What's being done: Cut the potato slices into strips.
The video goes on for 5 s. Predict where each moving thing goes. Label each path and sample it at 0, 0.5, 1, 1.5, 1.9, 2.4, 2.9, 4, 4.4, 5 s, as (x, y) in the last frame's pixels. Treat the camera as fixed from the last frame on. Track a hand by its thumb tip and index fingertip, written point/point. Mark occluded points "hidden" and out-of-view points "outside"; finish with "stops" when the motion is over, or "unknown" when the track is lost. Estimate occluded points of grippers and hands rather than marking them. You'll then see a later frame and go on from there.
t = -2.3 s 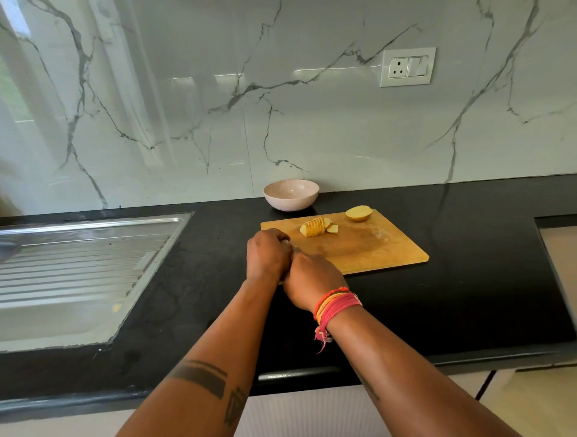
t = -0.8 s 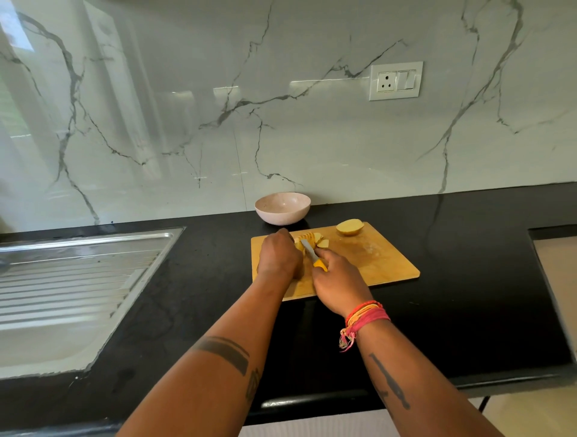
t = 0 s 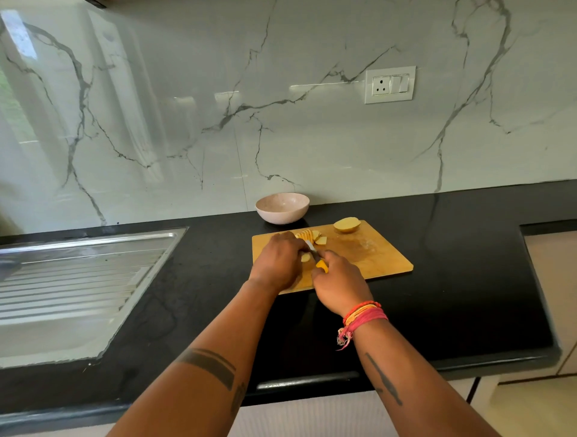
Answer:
yellow-handled knife: (317, 258) (318, 258) (318, 259) (309, 264) (305, 267) (298, 267) (308, 278) (312, 275) (323, 264) (312, 269)
potato slice: (305, 258) (303, 261) (300, 262) (296, 263) (297, 263) (294, 264) (296, 263) (296, 263) (303, 259) (302, 261)
left hand: (302, 250)/(309, 248) (311, 262)/(304, 254) (302, 260)/(300, 255) (295, 259)/(294, 251) (290, 261)/(295, 252) (289, 259)/(293, 257) (290, 259)/(290, 253) (287, 256)/(287, 253) (300, 257)/(298, 251) (297, 256)/(297, 248)
right hand: (318, 265)/(316, 247) (316, 264)/(317, 246) (315, 264)/(316, 247) (309, 272)/(309, 251) (305, 276)/(303, 255) (296, 282)/(295, 272) (310, 294)/(308, 265) (313, 282)/(311, 256) (323, 272)/(322, 250) (312, 280)/(312, 254)

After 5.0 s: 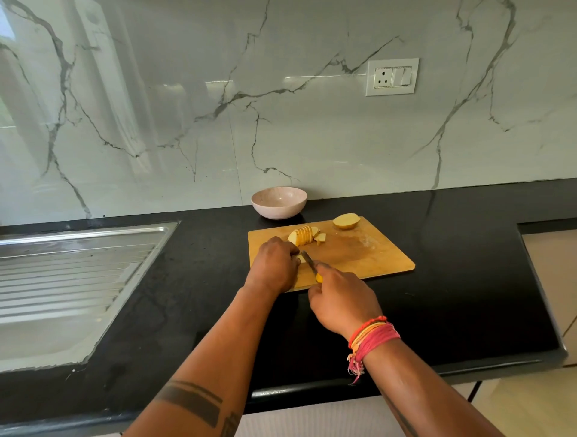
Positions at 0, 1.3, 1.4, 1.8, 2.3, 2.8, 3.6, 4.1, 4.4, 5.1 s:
yellow-handled knife: (313, 268) (303, 266) (300, 267) (303, 269) (294, 266) (304, 251) (325, 240) (320, 253) (318, 261) (303, 268)
potato slice: (301, 259) (295, 260) (294, 261) (299, 260) (286, 260) hidden hidden hidden hidden hidden
potato slice: hidden hidden hidden hidden hidden hidden hidden (298, 246) (301, 258) (302, 259)
left hand: (296, 254)/(296, 245) (287, 254)/(291, 251) (285, 254)/(291, 252) (288, 254)/(290, 253) (269, 242)/(273, 237) (266, 233)/(272, 226) (295, 241)/(292, 224) (294, 248)/(292, 233) (303, 259)/(295, 248) (300, 255)/(303, 256)
right hand: (313, 279)/(313, 252) (301, 284)/(300, 254) (299, 282)/(297, 259) (305, 292)/(303, 266) (290, 289)/(294, 262) (304, 261)/(304, 237) (322, 247)/(325, 227) (317, 258)/(319, 240) (318, 271)/(318, 250) (303, 280)/(305, 262)

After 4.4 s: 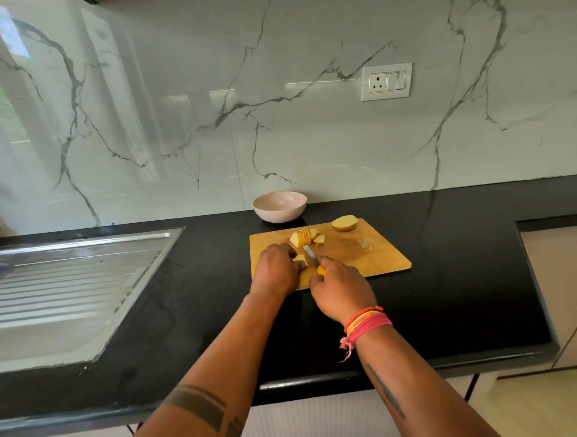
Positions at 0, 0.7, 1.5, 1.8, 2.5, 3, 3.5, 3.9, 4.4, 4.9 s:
yellow-handled knife: (316, 261) (301, 269) (303, 265) (301, 272) (330, 260) (326, 266) (313, 261) (309, 268) (316, 268) (305, 265)
left hand: (301, 260)/(294, 250) (299, 256)/(302, 258) (293, 258)/(298, 259) (293, 258)/(298, 260) (311, 259)/(298, 248) (305, 261)/(304, 247) (303, 259)/(306, 251) stops
right hand: (315, 271)/(315, 251) (301, 280)/(303, 263) (304, 286)/(305, 257) (301, 281)/(299, 269) (329, 269)/(328, 243) (321, 277)/(321, 253) (311, 276)/(312, 254) (308, 279)/(307, 269) (313, 281)/(314, 253) (303, 276)/(303, 269)

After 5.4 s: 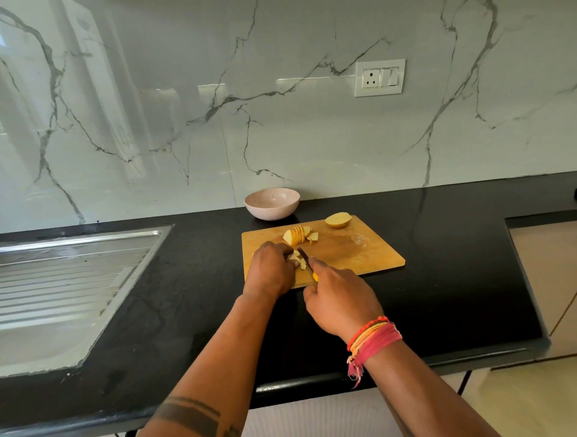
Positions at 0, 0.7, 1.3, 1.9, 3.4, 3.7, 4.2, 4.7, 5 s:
yellow-handled knife: (310, 266) (295, 268) (312, 264) (304, 245) (330, 242) (328, 243) (330, 247) stops
potato slice: hidden hidden hidden hidden (311, 238) (313, 235) (315, 255) (316, 253) (313, 258)
left hand: (293, 257)/(290, 246) (285, 257)/(288, 256) (275, 251)/(278, 248) (269, 237)/(274, 229) (315, 241)/(300, 229) (302, 239)/(296, 229) (304, 257)/(309, 245) (314, 252)/(315, 241) (307, 258)/(313, 250)
right hand: (305, 279)/(306, 249) (294, 279)/(293, 269) (308, 285)/(313, 254) (302, 260)/(303, 234) (325, 246)/(328, 229) (325, 249)/(329, 230) (327, 252)/(330, 235) (333, 252)/(336, 234) (331, 255)/(332, 237)

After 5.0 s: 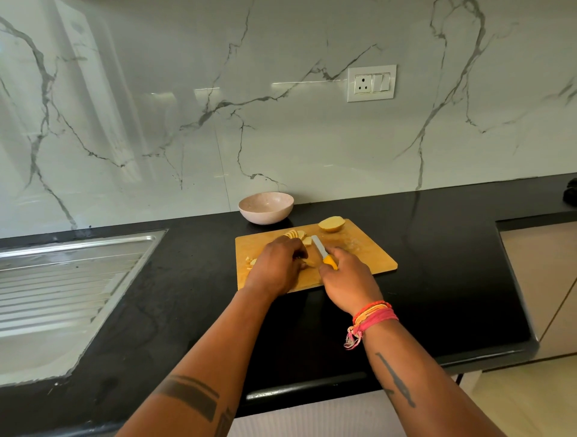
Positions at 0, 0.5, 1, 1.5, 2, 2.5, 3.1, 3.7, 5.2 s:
yellow-handled knife: (325, 255) (318, 265) (309, 270) (298, 265) (310, 279) (305, 274) (306, 278) (304, 275) (325, 270)
left hand: (300, 262)/(306, 255) (299, 262)/(297, 251) (298, 261)/(298, 255) (292, 260)/(300, 262) (297, 262)/(296, 258) (294, 262)/(295, 260) (293, 262)/(295, 263) (288, 262)/(291, 262) (300, 265)/(310, 248)
right hand: (324, 260)/(325, 241) (316, 272)/(316, 252) (307, 280)/(307, 254) (298, 276)/(297, 268) (311, 298)/(310, 267) (303, 287)/(302, 259) (308, 299)/(307, 268) (304, 287)/(301, 259) (322, 278)/(321, 255)

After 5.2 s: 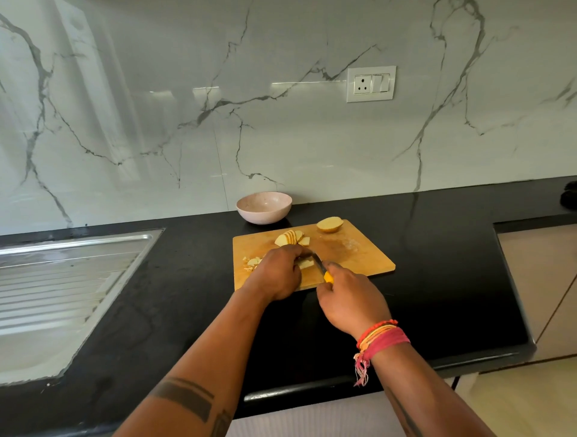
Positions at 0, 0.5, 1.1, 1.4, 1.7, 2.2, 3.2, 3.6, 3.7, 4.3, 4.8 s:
yellow-handled knife: (323, 270) (319, 273) (315, 273) (311, 271) (305, 269) (307, 273) (301, 269) (303, 272) (298, 271) (302, 279) (307, 267)
potato slice: (307, 263) (304, 263) (300, 263) (301, 263) (298, 265) (301, 264) (301, 264) (292, 265) (293, 263) (300, 265) (298, 265)
left hand: (297, 266)/(308, 249) (299, 261)/(301, 249) (299, 262)/(298, 250) (299, 261)/(299, 250) (298, 260)/(298, 252) (297, 260)/(296, 249) (292, 259)/(293, 255) (287, 261)/(288, 254) (285, 260)/(290, 255) (286, 256)/(287, 257) (284, 254)/(286, 250)
right hand: (319, 279)/(319, 256) (317, 281)/(317, 257) (313, 280)/(312, 256) (308, 281)/(308, 254) (304, 279)/(301, 257) (310, 294)/(308, 265) (301, 290)/(300, 269) (301, 284)/(300, 258) (297, 282)/(295, 262) (304, 299)/(301, 268) (307, 282)/(308, 254)

